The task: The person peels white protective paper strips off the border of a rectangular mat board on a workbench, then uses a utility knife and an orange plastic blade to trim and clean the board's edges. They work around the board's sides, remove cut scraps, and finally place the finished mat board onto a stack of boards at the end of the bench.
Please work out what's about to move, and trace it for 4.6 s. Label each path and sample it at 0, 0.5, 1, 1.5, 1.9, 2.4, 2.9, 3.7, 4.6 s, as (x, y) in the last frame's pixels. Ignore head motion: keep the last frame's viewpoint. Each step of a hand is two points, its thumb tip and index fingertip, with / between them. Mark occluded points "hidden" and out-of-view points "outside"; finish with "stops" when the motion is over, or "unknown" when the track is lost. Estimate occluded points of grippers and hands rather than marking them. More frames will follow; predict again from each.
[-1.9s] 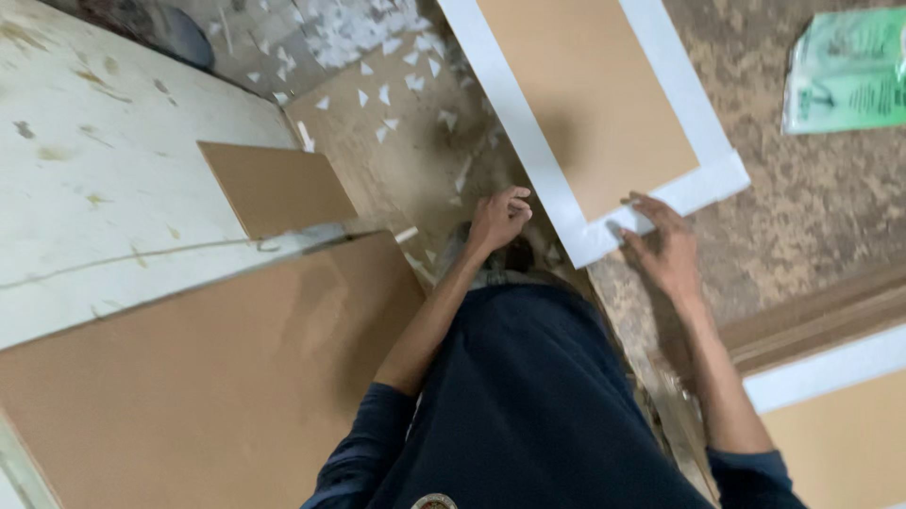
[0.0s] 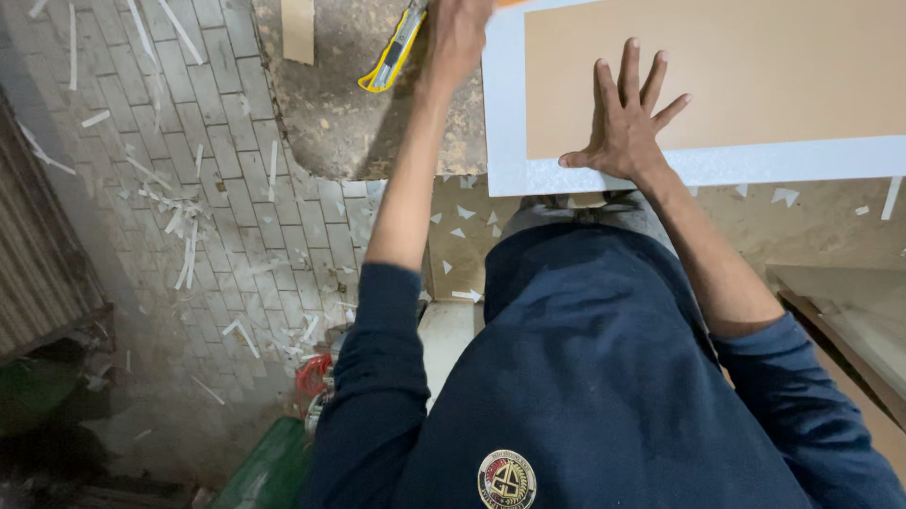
orange plastic blade: (504, 3) (516, 202) (559, 167) (833, 142) (888, 146) outside outside outside outside
left hand: (482, 12)/outside (495, 207)/(511, 195) (562, 192)/(551, 159) (797, 168)/(834, 119) (855, 169)/(870, 130) outside unknown
right hand: (557, 168)/(602, 61) (560, 163)/(600, 63) (718, 181)/(749, 131) (854, 188)/(899, 138) (877, 172)/(901, 145) (877, 176)/(900, 145) (873, 179)/(897, 148) (872, 124)/outside (793, 132)/(857, 79)

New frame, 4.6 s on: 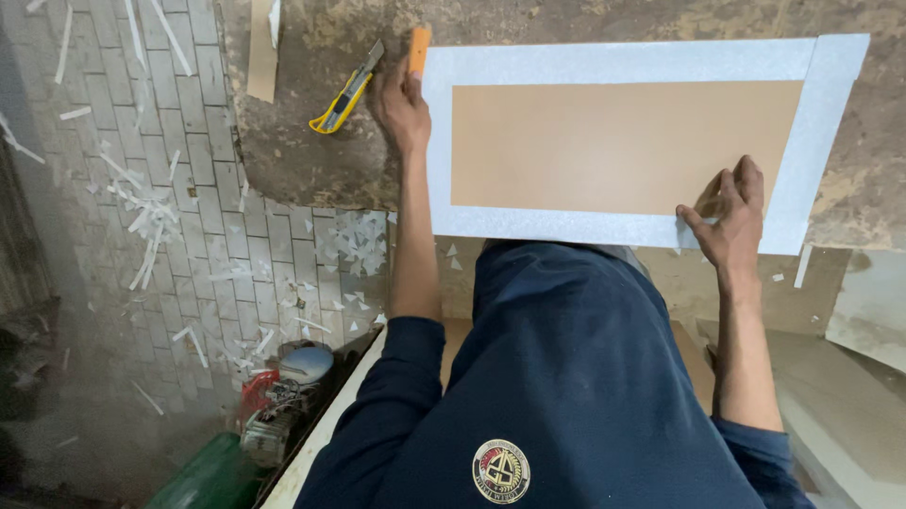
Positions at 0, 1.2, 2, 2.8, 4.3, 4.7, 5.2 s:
tan mat board with white border: (620, 146) (620, 146) (620, 146) (612, 140) (531, 141) stops
orange plastic blade: (418, 55) (770, 65) (674, 119) (639, 251) (460, 197) stops
yellow utility knife: (347, 93) (347, 93) (347, 93) (347, 93) (436, 126) (451, 141) (456, 142)
left hand: (423, 64)/(416, 41) (766, 66)/(776, 32) (682, 113)/(674, 104) (521, 219)/(538, 200) (438, 149)/(430, 114) (454, 177)/(443, 134) (458, 178)/(446, 129)
right hand: (679, 213)/(726, 177) (683, 224)/(715, 190) (688, 239)/(775, 176) (613, 255)/(676, 221) (436, 226)/(488, 171) (429, 228)/(475, 176) (429, 226)/(479, 180)

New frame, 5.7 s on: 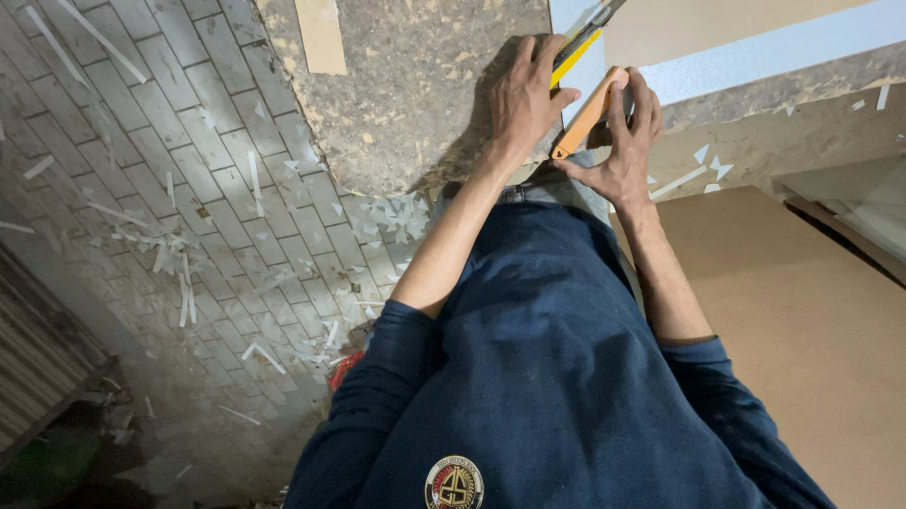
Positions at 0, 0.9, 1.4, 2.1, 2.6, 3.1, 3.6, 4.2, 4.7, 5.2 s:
orange plastic blade: (589, 113) (594, 112) (592, 108) (497, 80) (467, 59) stops
yellow utility knife: (580, 44) (580, 114) (566, 132) (441, 2) outside stops
triangular white paper scrap: hidden hidden hidden hidden hidden (564, 101) (500, 172) hidden hidden hidden
left hand: (581, 90)/(561, 28) (563, 148)/(571, 104) (553, 169)/(563, 124) (461, 43)/outside (549, 145)/(550, 98) (560, 100)/(555, 95) (481, 169)/(481, 160) (319, 66)/(305, 5) (321, 31)/outside (511, 123)/(540, 94)
right hand: (551, 161)/(617, 82) (564, 166)/(610, 87) (564, 159)/(608, 90) (511, 136)/(516, 63) (580, 186)/(579, 144) (580, 109)/(574, 78) (587, 43)/(599, 31) (595, 53)/(606, 43) (593, 55)/(600, 47) (586, 61)/(595, 53)

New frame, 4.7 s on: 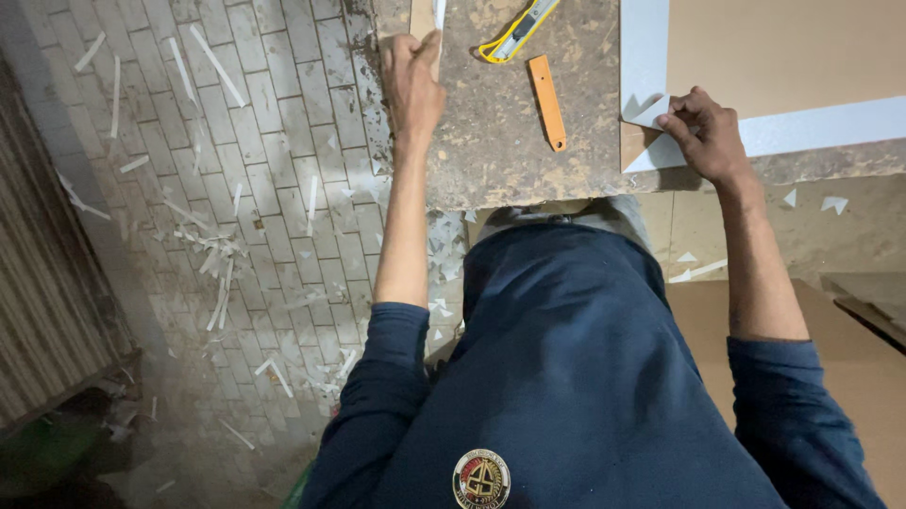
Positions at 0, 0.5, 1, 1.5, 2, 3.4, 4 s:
orange plastic blade: (548, 103) (548, 103) (548, 103) (548, 103) (543, 106) (625, 144) (615, 141)
left hand: (426, 69)/(438, 25) (578, 165)/(609, 142) (604, 181)/(636, 143) (590, 195)/(619, 158) (548, 114)/(516, 76) (594, 159)/(635, 132) (583, 162)/(621, 142)
right hand: (660, 117)/(667, 112) (653, 121)/(662, 116) (648, 122)/(659, 116) (647, 123)/(657, 119) (628, 182)/(623, 166) (661, 160)/(682, 136) (653, 166)/(674, 142)

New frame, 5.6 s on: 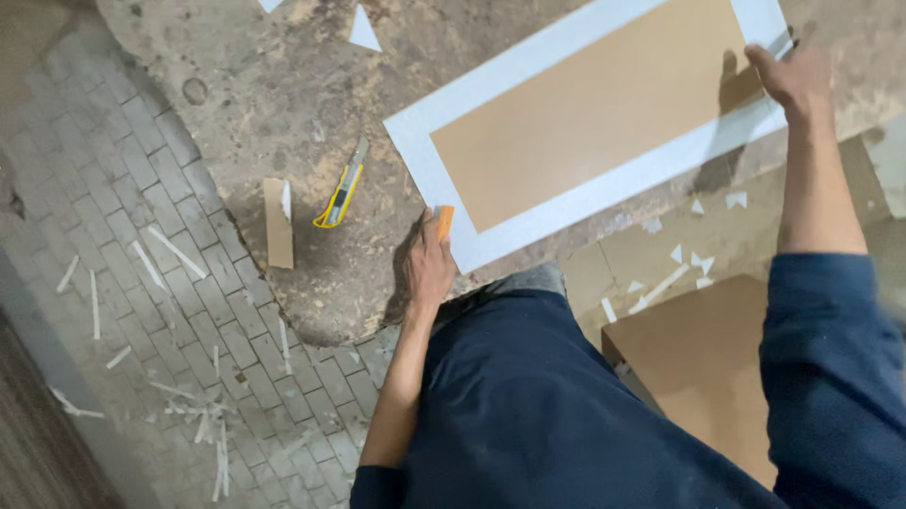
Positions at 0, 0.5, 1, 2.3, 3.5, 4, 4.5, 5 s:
tan mat board with white border: (595, 110) (634, 133) (595, 96) (479, 195) stops
orange plastic blade: (443, 226) (435, 219) (343, 251) (500, 249) (476, 250) (478, 250) (484, 245) (491, 234)
yellow utility knife: (344, 188) (344, 188) (344, 188) (353, 172) (462, 211) (467, 209) (472, 247) (484, 244)
left hand: (447, 239)/(432, 212) (439, 228)/(430, 210) (343, 245)/(337, 236) (378, 204)/(351, 174) (472, 241)/(445, 207) (476, 242)/(449, 207) (470, 273)/(465, 238) (476, 270)/(477, 236)

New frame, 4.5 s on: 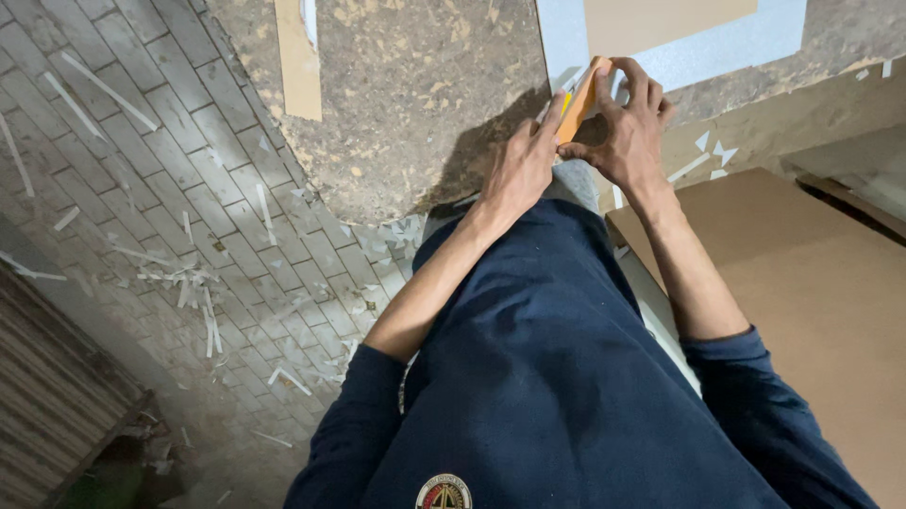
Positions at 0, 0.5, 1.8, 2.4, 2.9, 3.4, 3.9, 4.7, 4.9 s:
orange plastic blade: (582, 102) (590, 86) (458, 91) stops
yellow utility knife: (565, 103) (575, 99) (411, 27) stops
triangular white paper scrap: hidden hidden hidden (576, 89) (565, 91) (496, 138) hidden hidden hidden
left hand: (555, 139)/(560, 89) (561, 136)/(570, 88) (547, 105)/(543, 87) (593, 99)/(583, 69) (580, 103)/(572, 75) (492, 136)/(502, 108) (294, 125)/(287, 67) (407, 97)/(440, 54) (528, 106)/(578, 97)
right hand: (559, 161)/(598, 77) (577, 146)/(595, 78) (583, 120)/(584, 93) (609, 78)/(614, 76) (617, 73)/(618, 72) (617, 78)/(629, 69) (630, 70)/(638, 69) stops

